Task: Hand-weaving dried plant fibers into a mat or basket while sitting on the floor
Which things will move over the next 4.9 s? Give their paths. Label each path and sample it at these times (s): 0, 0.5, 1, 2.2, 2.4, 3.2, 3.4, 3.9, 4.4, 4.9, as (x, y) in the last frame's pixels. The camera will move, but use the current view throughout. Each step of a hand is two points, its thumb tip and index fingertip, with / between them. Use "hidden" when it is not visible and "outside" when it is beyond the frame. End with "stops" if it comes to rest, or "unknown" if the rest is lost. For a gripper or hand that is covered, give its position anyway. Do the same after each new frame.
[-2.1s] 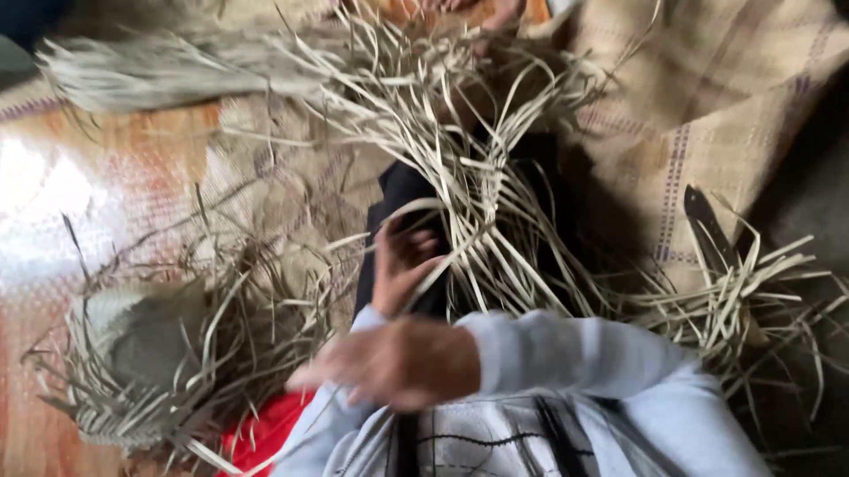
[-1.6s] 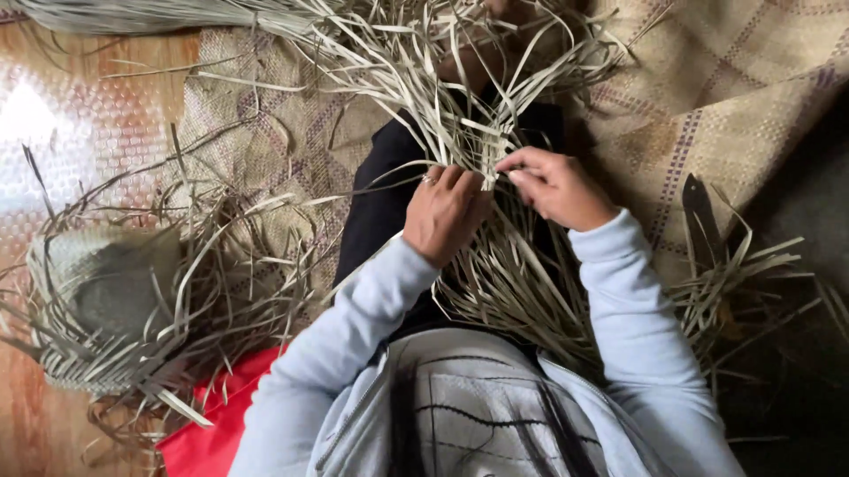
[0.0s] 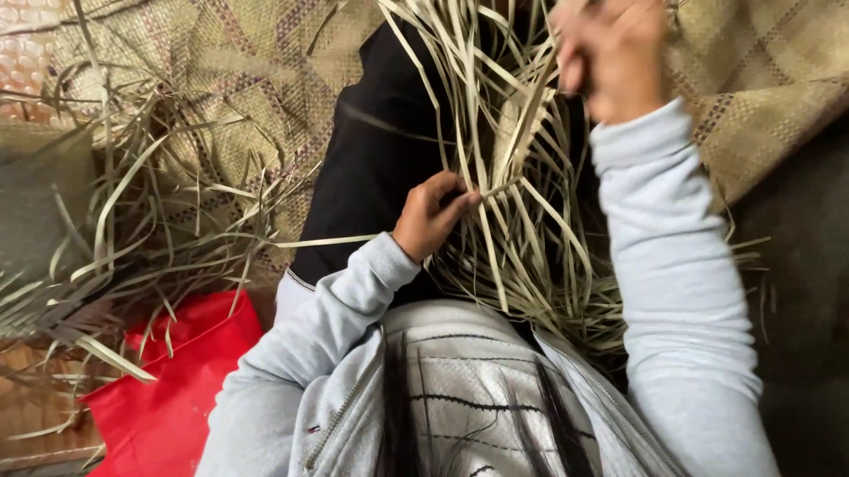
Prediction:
partly woven bunch of dried fiber strips: (517, 135) (521, 130) (518, 114) (513, 120) (511, 119) (506, 123) (510, 120) (503, 125) (498, 125) (495, 125)
left hand: (474, 197)/(470, 199) (476, 198)/(473, 198) (467, 194)/(472, 194) (475, 181)/(475, 184) (471, 180)/(473, 187) (475, 187)/(468, 191) (476, 189)/(478, 177) (477, 189)/(471, 194) (473, 184)/(464, 192) (471, 180)/(466, 189)
right hand: (565, 28)/(564, 35) (492, 218)/(487, 201) (460, 167)/(471, 168) (482, 201)/(492, 202) (483, 197)/(487, 204) (474, 138)/(483, 145) (473, 153)/(485, 157) (479, 232)/(482, 225) (488, 200)/(505, 200) (484, 191)/(503, 196)

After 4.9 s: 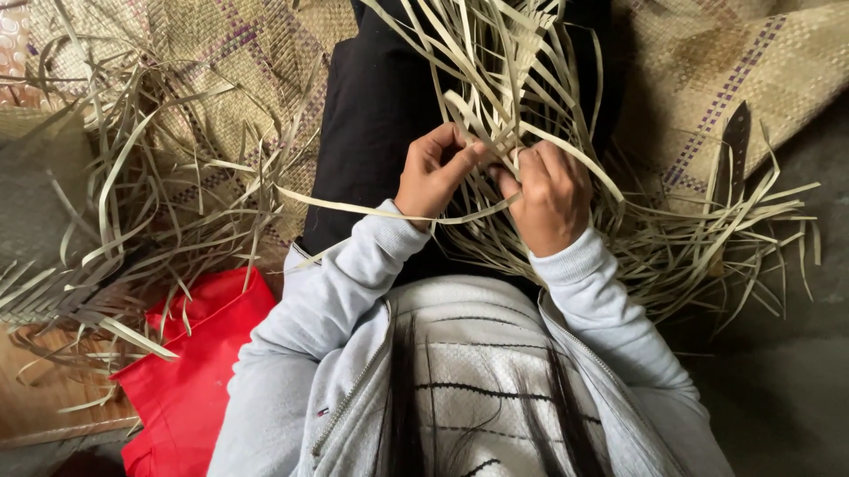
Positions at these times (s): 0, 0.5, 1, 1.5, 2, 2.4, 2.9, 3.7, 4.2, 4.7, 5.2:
partly woven bunch of dried fiber strips: (511, 85) (513, 82) (518, 80) (519, 80) (518, 75) (519, 80) (529, 86) (526, 84) (538, 80) (537, 89) (546, 86)
left hand: (483, 150)/(477, 160) (484, 144)/(480, 153) (496, 159)/(488, 152) (497, 156)/(502, 147) (499, 157)/(503, 144) (489, 153)/(488, 156) (500, 152)/(496, 153) (509, 178)/(507, 152) (519, 165)/(516, 145) (497, 160)/(491, 171) (516, 150)/(510, 160)
right hand: (496, 161)/(518, 166) (503, 161)/(507, 154) (517, 141)/(517, 169) (483, 122)/(474, 101) (490, 117)/(490, 102) (483, 204)/(495, 202) (510, 174)/(546, 185) (503, 99)/(493, 93) (522, 123)/(526, 117) (500, 228)/(512, 225) (529, 180)/(541, 203)

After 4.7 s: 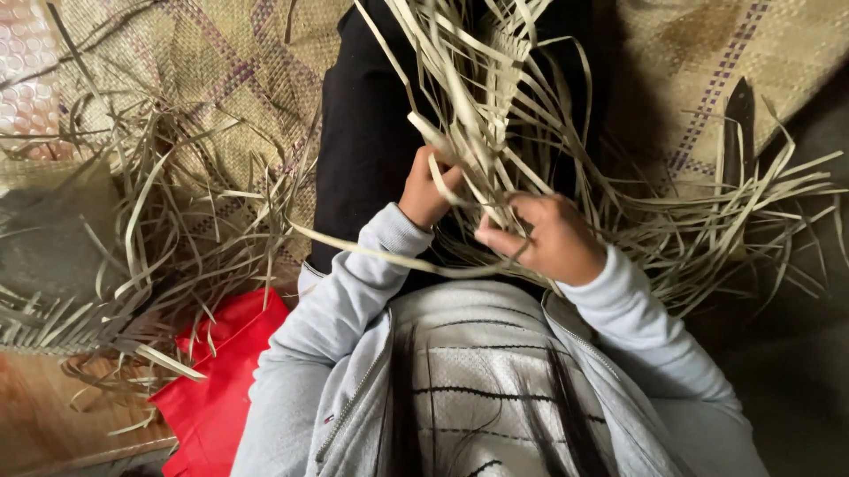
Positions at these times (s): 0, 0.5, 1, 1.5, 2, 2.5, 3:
partly woven bunch of dried fiber strips: (497, 90) (504, 86) (511, 82) (504, 78) (506, 82) (511, 82) (515, 80)
left hand: (473, 163)/(470, 174) (487, 152)/(484, 162) (495, 182)/(494, 160) (481, 172)/(486, 162) (494, 164)/(482, 176) (471, 168)/(468, 150) (496, 168)/(493, 158)
right hand: (480, 230)/(492, 225) (501, 179)/(517, 200) (494, 126)/(491, 130) (496, 136)/(512, 133) (518, 233)/(524, 221) (517, 179)/(527, 204) (506, 157)/(502, 169)

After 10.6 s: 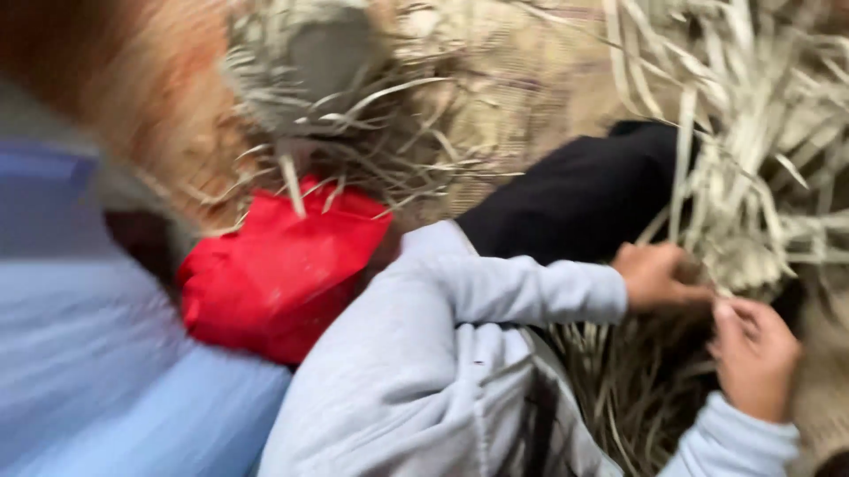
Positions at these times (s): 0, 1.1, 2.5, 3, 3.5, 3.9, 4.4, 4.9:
partly woven bunch of dried fiber strips: (740, 252) (775, 285) (739, 243) (727, 255) (735, 258) (742, 255) (743, 266) (748, 278)
left hand: (707, 299)/(676, 293) (577, 239)/(580, 248) (701, 267)/(696, 259) (599, 250)/(604, 245) (644, 261)/(648, 260) (645, 274)/(651, 279) (654, 293)/(651, 299) (664, 302)/(653, 308)
right hand: (725, 313)/(728, 308) (750, 298)/(737, 295) (720, 270)/(693, 248) (726, 277)/(709, 275) (722, 248)/(721, 247) (658, 241)/(664, 255) (674, 292)/(679, 313) (675, 373)/(689, 378)

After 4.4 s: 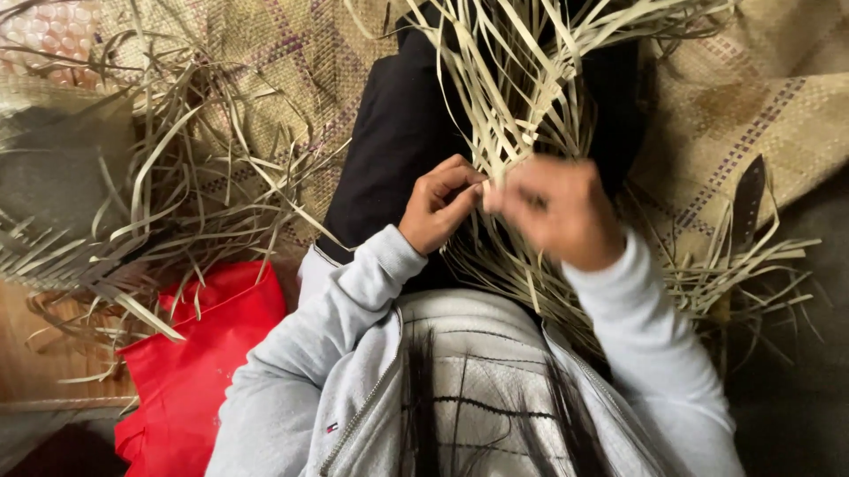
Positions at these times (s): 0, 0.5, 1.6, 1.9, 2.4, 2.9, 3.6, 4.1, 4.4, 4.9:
partly woven bunch of dried fiber strips: (531, 117) (540, 128) (559, 124) (562, 135) (577, 120) (572, 147) (579, 135) (570, 117) (574, 110) (573, 130)
left hand: (483, 190)/(486, 195) (495, 193)/(492, 203) (526, 211)/(518, 201) (526, 206)/(514, 218) (531, 196)/(513, 218) (533, 196)/(513, 216) (543, 217)/(515, 217) (525, 200)/(507, 216) (530, 195)/(516, 220) (537, 196)/(532, 202)
right hand: (487, 191)/(503, 207) (526, 271)/(539, 267) (540, 200)/(539, 205) (546, 123)/(526, 115) (539, 171)/(540, 169) (576, 266)/(587, 265) (560, 203)/(557, 217) (531, 160)/(533, 163) (524, 171)/(541, 169) (591, 222)/(610, 230)

